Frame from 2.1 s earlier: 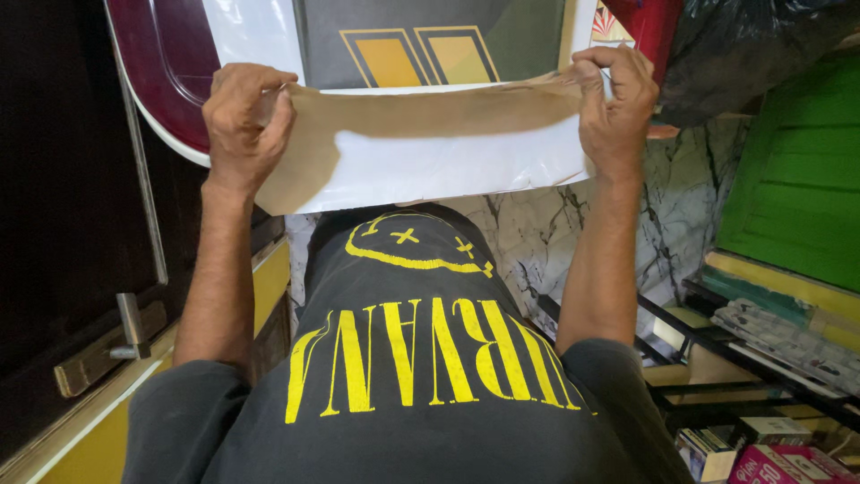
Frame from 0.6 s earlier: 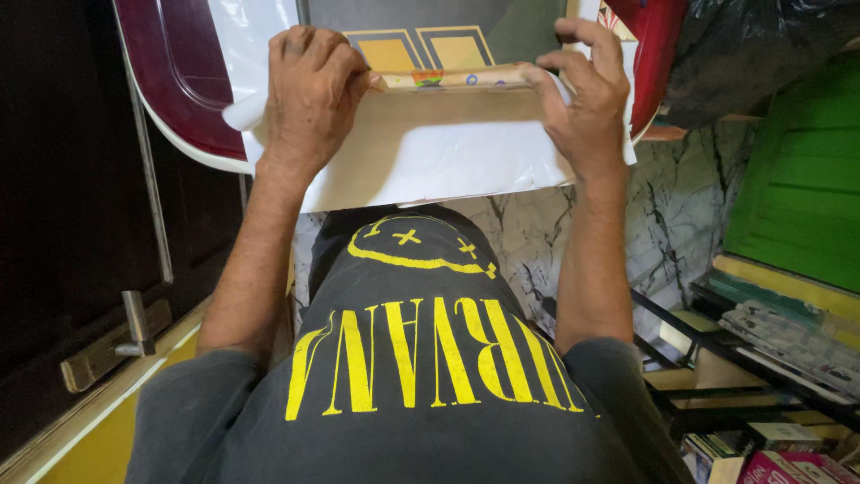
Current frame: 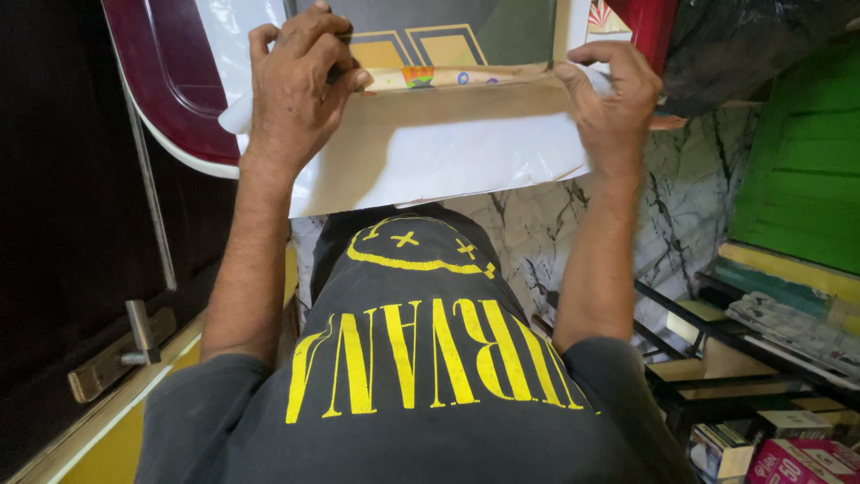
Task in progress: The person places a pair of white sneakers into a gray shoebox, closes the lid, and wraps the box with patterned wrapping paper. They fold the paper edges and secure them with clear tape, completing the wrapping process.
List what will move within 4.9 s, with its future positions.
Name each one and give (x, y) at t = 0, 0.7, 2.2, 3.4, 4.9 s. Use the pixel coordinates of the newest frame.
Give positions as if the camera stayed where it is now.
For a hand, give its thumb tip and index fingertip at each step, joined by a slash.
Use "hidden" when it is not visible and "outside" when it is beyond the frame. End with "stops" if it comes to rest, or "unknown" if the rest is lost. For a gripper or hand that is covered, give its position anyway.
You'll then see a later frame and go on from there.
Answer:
patterned wrapping paper: (443, 118) (451, 121) (398, 115) (401, 116) (438, 119)
left hand: (363, 80)/(344, 72) (364, 85)/(347, 81) (359, 88)/(333, 63) (255, 85)/(255, 93) (391, 126)/(398, 91)
right hand: (561, 65)/(577, 58) (602, 45)/(598, 59) (420, 122)/(421, 76) (430, 112)/(430, 69) (506, 79)/(513, 65)

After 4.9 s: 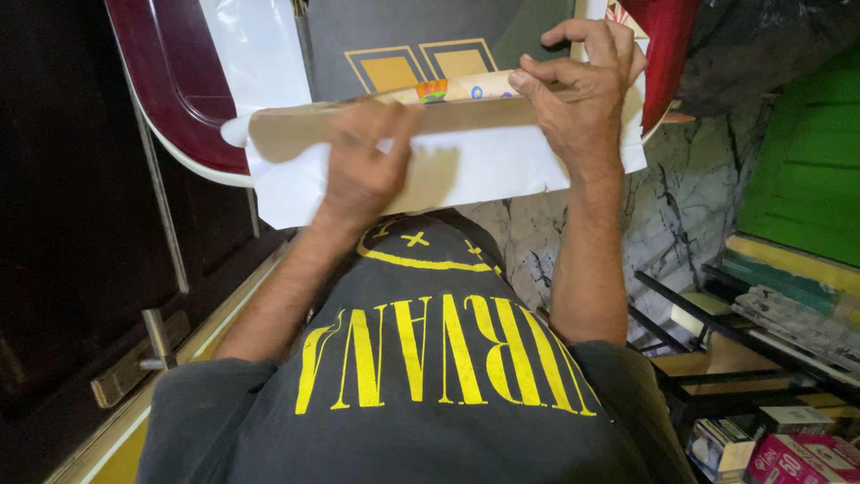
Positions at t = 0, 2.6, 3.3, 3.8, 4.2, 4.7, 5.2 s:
left hand: (398, 130)/(406, 96) (421, 132)/(437, 80) (419, 137)/(437, 87) (421, 138)/(438, 88) (419, 138)/(436, 88) (415, 138)/(435, 89) (353, 116)/(326, 85)
right hand: (514, 83)/(522, 69) outside (477, 48)/(465, 21) (468, 91)/(456, 57) (469, 99)/(461, 38) (530, 78)/(544, 60) (536, 77)/(565, 38)

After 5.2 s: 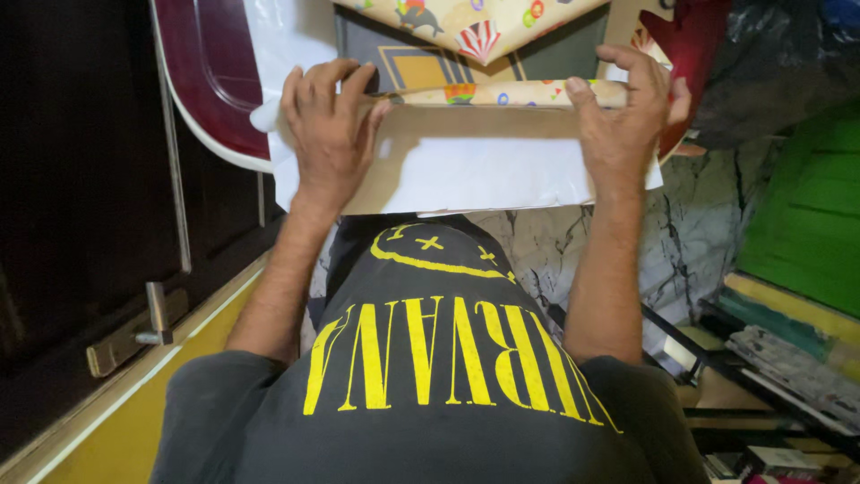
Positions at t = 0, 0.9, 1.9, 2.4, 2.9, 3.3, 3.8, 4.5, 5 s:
patterned wrapping paper: (464, 124) (467, 129) (469, 126) (460, 144) stops
left hand: (386, 107)/(366, 74) (378, 101)/(356, 96) (372, 109)/(354, 98) (367, 138)/(345, 108) (342, 94)/(338, 57) (348, 101)/(339, 60) (354, 104)/(342, 64) (350, 96)/(340, 61) (349, 92)/(340, 53)
right hand: (570, 88)/(603, 53) (584, 95)/(603, 85) (586, 63)/(600, 54) (525, 125)/(598, 26) (563, 100)/(572, 71) (557, 104)/(569, 79) (559, 99)/(573, 74) (555, 98)/(569, 74) (553, 96)/(567, 74)

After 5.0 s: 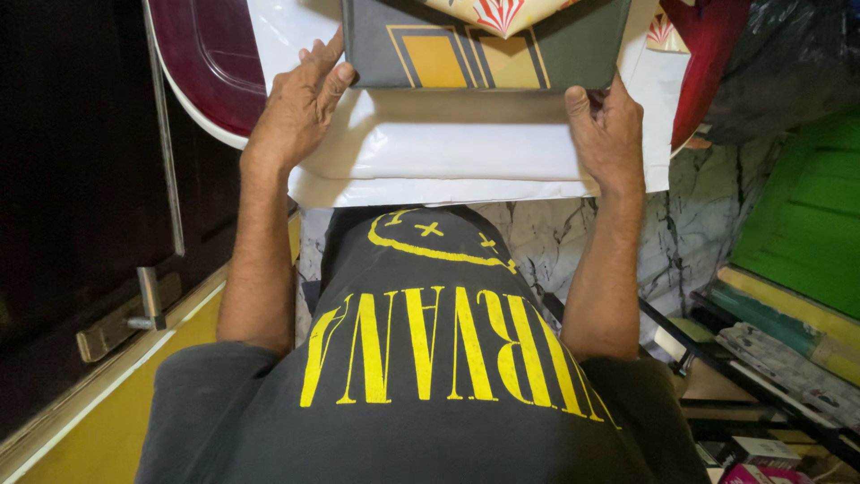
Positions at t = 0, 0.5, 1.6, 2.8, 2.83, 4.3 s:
patterned wrapping paper: (464, 132) (464, 132) (471, 124) (468, 111) (467, 111) (474, 102)
left hand: (353, 75)/(344, 32) (382, 175)/(346, 113) (331, 77)/(335, 57) (332, 62)/(332, 59) (332, 62)/(332, 59) (416, 124)/(457, 72)
right hand: (567, 88)/(580, 64) (531, 186)/(552, 142) (630, 70)/(620, 63) (555, 105)/(550, 82) (550, 107)/(547, 86) (596, 41)/(624, 10)

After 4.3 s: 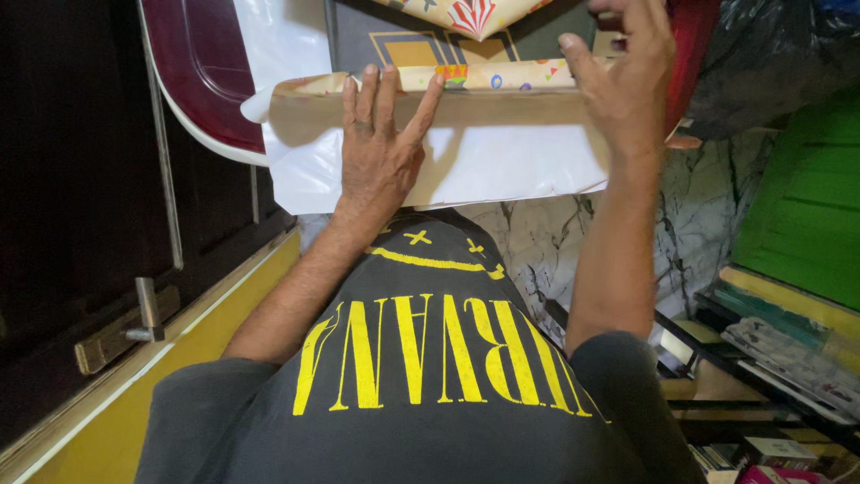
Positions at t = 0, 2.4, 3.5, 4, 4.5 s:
patterned wrapping paper: (457, 110) (467, 131) (438, 133) (426, 136) (451, 138)
left hand: (405, 134)/(438, 82) (457, 122)/(432, 105) (361, 107)/(323, 103) (356, 105)/(319, 112) (425, 163)/(433, 122)

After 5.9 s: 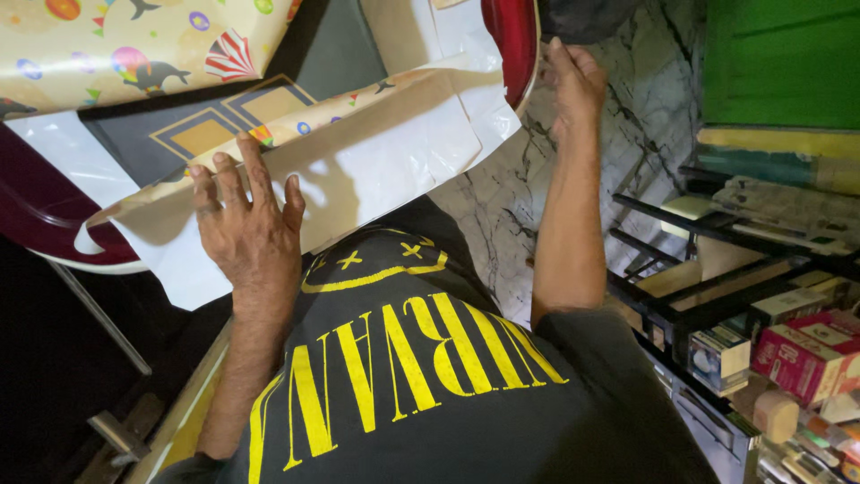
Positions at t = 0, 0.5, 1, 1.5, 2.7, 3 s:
patterned wrapping paper: (316, 151) (296, 153) (263, 169) (257, 169) (255, 163) (257, 161)
piece of clear tape: hidden (559, 17) (231, 159) (220, 132) (211, 125) (215, 121)
left hand: (289, 180)/(243, 145) (281, 184)/(231, 147) (273, 194)/(213, 155) (271, 198)/(215, 149) (275, 193)/(225, 143) (276, 193)/(224, 143)
right hand: (558, 42)/(552, 47) (578, 9)/(584, 8) (229, 146)/(239, 134) (223, 124)/(232, 118) (207, 120)/(211, 98) (208, 115)/(217, 81)

